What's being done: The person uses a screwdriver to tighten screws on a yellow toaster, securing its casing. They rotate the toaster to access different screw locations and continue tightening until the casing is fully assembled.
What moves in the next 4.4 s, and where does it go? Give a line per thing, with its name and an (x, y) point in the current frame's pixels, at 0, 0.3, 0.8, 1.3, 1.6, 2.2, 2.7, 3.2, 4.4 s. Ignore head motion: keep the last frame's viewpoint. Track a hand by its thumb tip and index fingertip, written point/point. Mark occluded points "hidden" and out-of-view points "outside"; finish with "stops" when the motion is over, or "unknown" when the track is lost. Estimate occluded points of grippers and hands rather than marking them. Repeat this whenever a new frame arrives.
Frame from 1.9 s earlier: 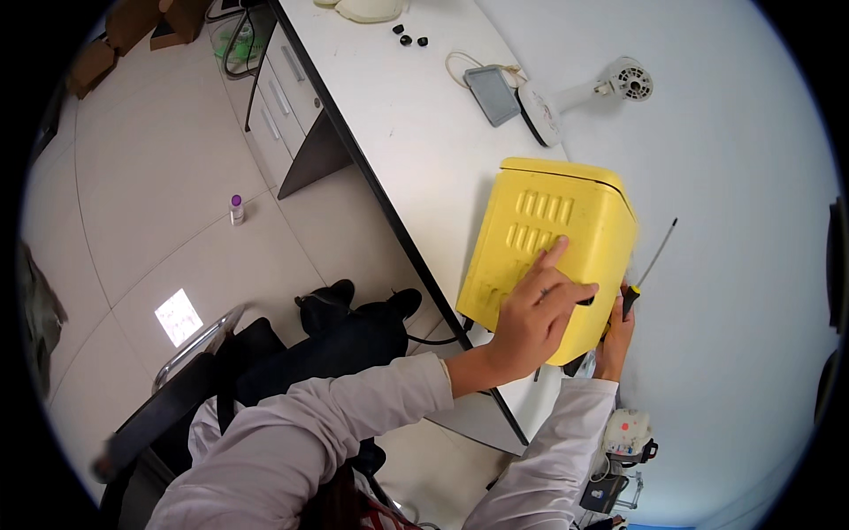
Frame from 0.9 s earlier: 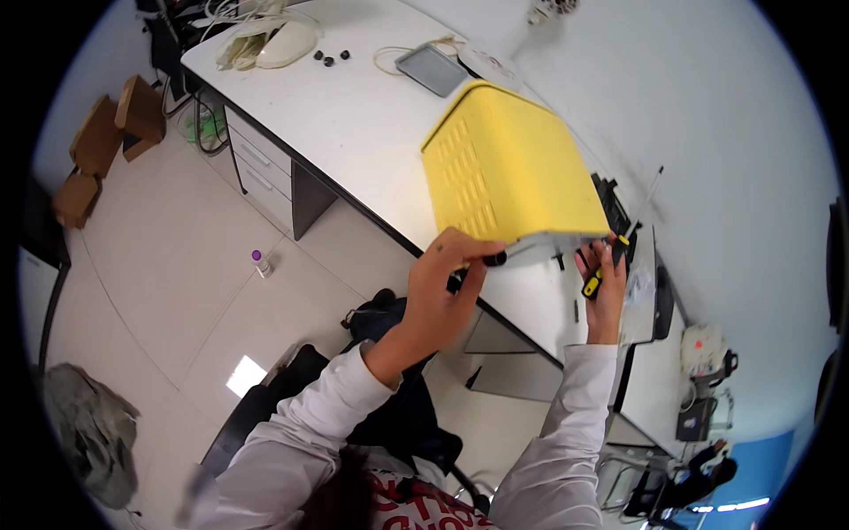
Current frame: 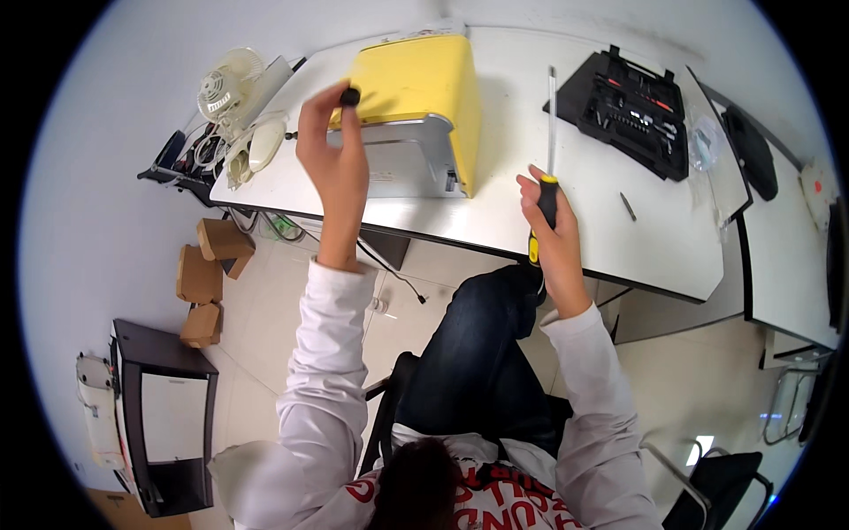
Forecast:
yellow toaster oven: (409, 117) (415, 115) (417, 104) (396, 130) (405, 121) (393, 129) (387, 129) (381, 126) (373, 110)
black and yellow screwdriver: (549, 179) (559, 176) (552, 181) (550, 157) (495, 81) (476, 89) (471, 95) (467, 88) (456, 50)
black rubber foot: (350, 97) (430, 67) (435, 100) (325, 142) (333, 127) (347, 125) (332, 127) (290, 87) (321, 57)
left hand: (349, 110)/(345, 91) (423, 76)/(427, 59) (420, 107)/(433, 88) (325, 145)/(328, 128) (338, 129)/(331, 111) (345, 130)/(340, 111) (329, 134)/(325, 115) (287, 96)/(284, 78) (319, 60)/(323, 59)
right hand: (527, 199)/(531, 171) (538, 192)/(534, 172) (533, 199)/(529, 175) (528, 165)/(519, 155) (477, 90)/(472, 85) (461, 103)/(454, 97) (453, 115)/(454, 102) (448, 116)/(448, 98) (437, 73)/(430, 54)

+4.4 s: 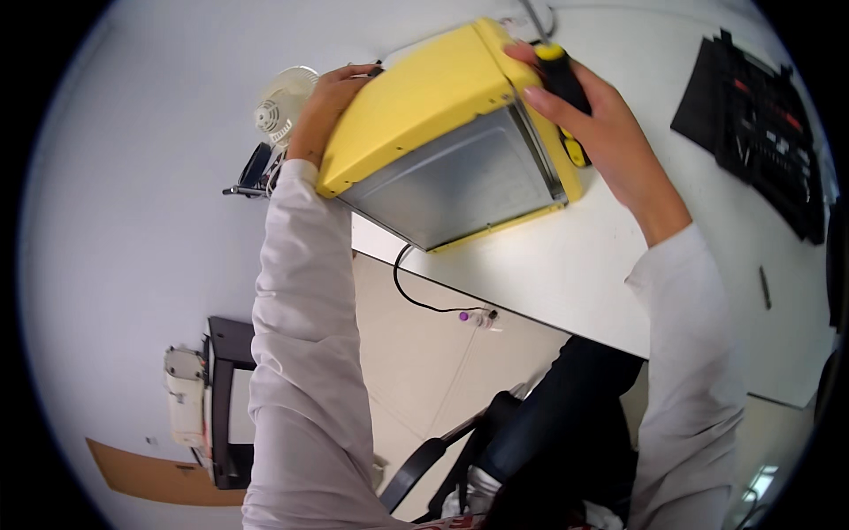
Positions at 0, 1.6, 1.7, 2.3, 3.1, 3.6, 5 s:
yellow toaster oven: (451, 139) (492, 158) (489, 160) (494, 162) (517, 144) (513, 141) (518, 157)
black and yellow screwdriver: (548, 50) (597, 102) (595, 106) (742, 119) (684, 119) (686, 123) (642, 106)
black rubber foot: (375, 72) (425, 199) (434, 214) (434, 111) (525, 78) (527, 84) (534, 73)
left hand: (373, 77)/(380, 72) (424, 220)/(406, 185) (429, 230)/(411, 196) (420, 131)/(420, 96) (496, 89)/(512, 60) (504, 94)/(518, 67) (505, 82)/(524, 55)
right hand: (526, 92)/(511, 58) (558, 124)/(540, 82) (555, 126)/(539, 83) (683, 117)/(681, 72) (628, 130)/(642, 77) (628, 131)/(645, 78) (625, 132)/(613, 75)

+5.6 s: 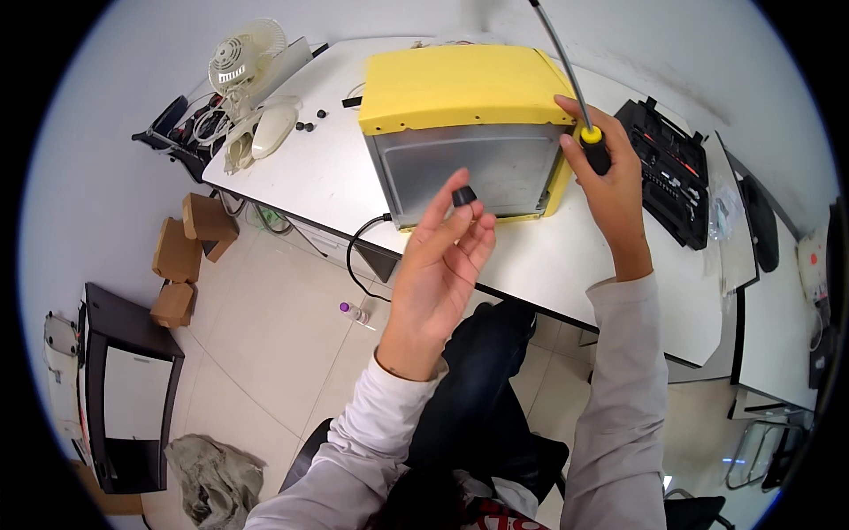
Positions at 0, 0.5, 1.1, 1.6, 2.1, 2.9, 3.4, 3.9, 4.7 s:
black and yellow screwdriver: (590, 132) (571, 130) (555, 114) (554, 113) (607, 161) (500, 270) (498, 268) (529, 291) (495, 307)
black rubber foot: (463, 196) (403, 179) (415, 102) (421, 107) (420, 109) (409, 105) (409, 102) (423, 231) (472, 316)
left hand: (461, 210)/(459, 177) (412, 190)/(388, 155) (408, 112)/(417, 86) (410, 117)/(422, 93) (408, 120)/(424, 93) (403, 111)/(416, 87) (404, 113)/(415, 88) (416, 244)/(377, 193) (453, 318)/(455, 298)
right hand: (567, 141)/(565, 103) (552, 137)/(559, 103) (532, 120)/(539, 98) (517, 112)/(531, 94) (562, 151)/(582, 125) (511, 262)/(493, 248) (510, 261)/(499, 252) (512, 278)/(506, 250) (472, 331)/(476, 312)

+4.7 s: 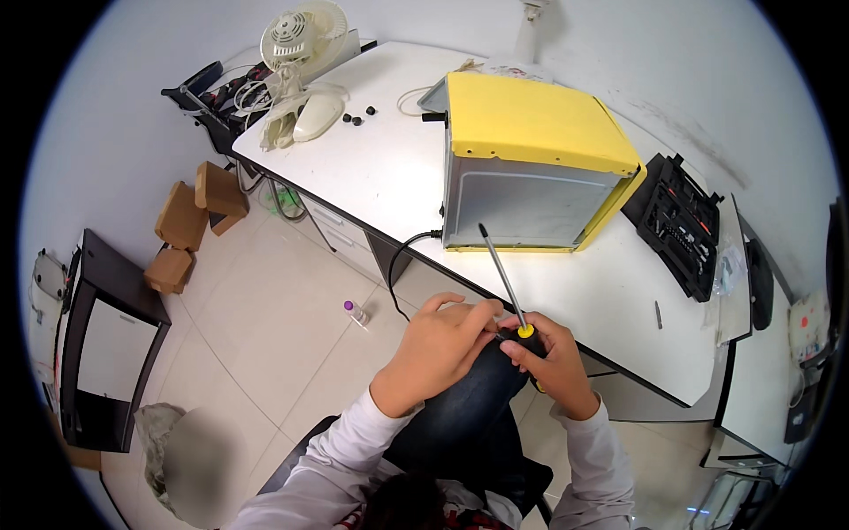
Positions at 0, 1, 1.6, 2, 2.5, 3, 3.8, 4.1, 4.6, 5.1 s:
yellow toaster oven: (533, 162) (533, 162) (536, 158) (548, 171) (543, 177) (541, 174) (542, 172) (546, 169) (542, 174) (541, 176)
black and yellow screwdriver: (525, 330) (561, 339) (576, 308) (570, 291) (580, 238) (575, 229) (576, 225) (575, 222) (617, 403) (594, 363)
black rubber foot: (505, 335) (519, 337) (536, 299) (533, 281) (532, 223) (532, 210) (533, 199) (539, 203) (518, 194) (512, 189)
left hand: (487, 335)/(496, 317) (465, 331)/(467, 319) (469, 202)/(464, 125) (495, 227)/(507, 147) (502, 231)/(519, 164) (502, 229)/(518, 162) (498, 217)/(522, 170) (514, 207)/(537, 187) (504, 202)/(527, 178) (503, 197)/(525, 176)
right hand: (502, 349)/(506, 332) (499, 346)/(524, 324) (515, 307)/(540, 288) (517, 288)/(536, 273) (515, 234)/(541, 214) (516, 217)/(540, 205) (533, 203)/(550, 211) (529, 204)/(545, 215) (596, 441)/(637, 381) (587, 405)/(610, 372)

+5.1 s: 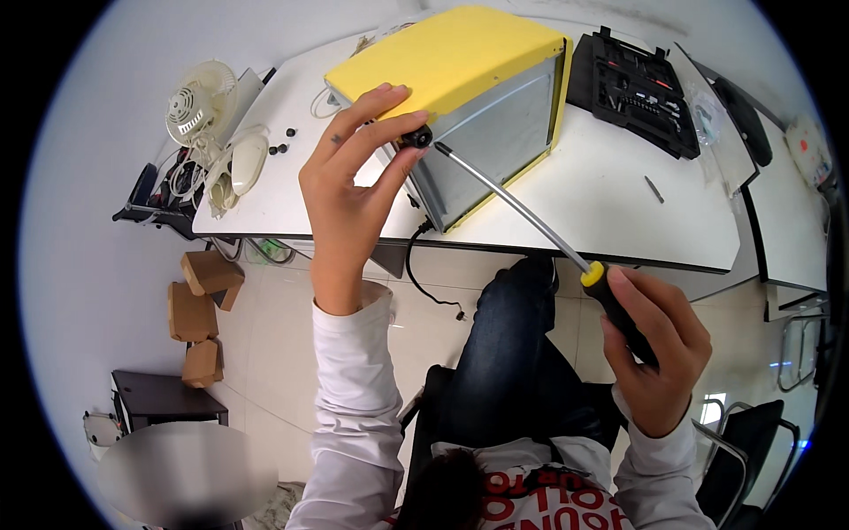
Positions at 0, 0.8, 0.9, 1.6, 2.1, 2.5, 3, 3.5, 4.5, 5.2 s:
black and yellow screwdriver: (592, 273) (561, 271) (561, 271) (582, 247) (583, 242) (563, 256) (557, 260) (559, 239) (563, 238) (566, 241)
left hand: (417, 149)/(421, 118) (416, 150)/(419, 117) (416, 150)/(420, 117) (410, 150)/(413, 118) (410, 149)/(413, 115) (404, 153)/(405, 114) stops
right hand: (608, 320)/(611, 277) (578, 317)/(583, 270) (578, 319)/(583, 270) (605, 305)/(625, 250) (615, 317)/(648, 247) (602, 346)/(642, 285) (611, 364)/(646, 308) (627, 372)/(697, 316) (642, 374)/(664, 299) (623, 345)/(664, 279)

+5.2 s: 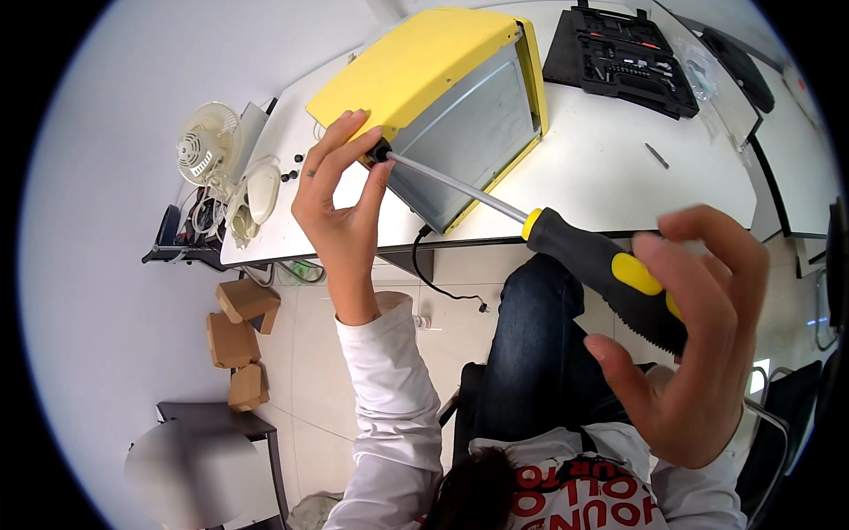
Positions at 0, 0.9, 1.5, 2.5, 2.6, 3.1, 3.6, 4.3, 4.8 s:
black and yellow screwdriver: (531, 224) (517, 236) (519, 237) (519, 235) (518, 236) (509, 255) (499, 268) (502, 271) (505, 287)
right hand: (615, 325)/(639, 248) (605, 338)/(605, 306) (586, 346)/(606, 284) (578, 336)/(596, 272) (578, 339)/(596, 270) (563, 341)/(580, 263) (544, 358)/(556, 280) (551, 345)/(545, 282) (570, 324)/(517, 312)

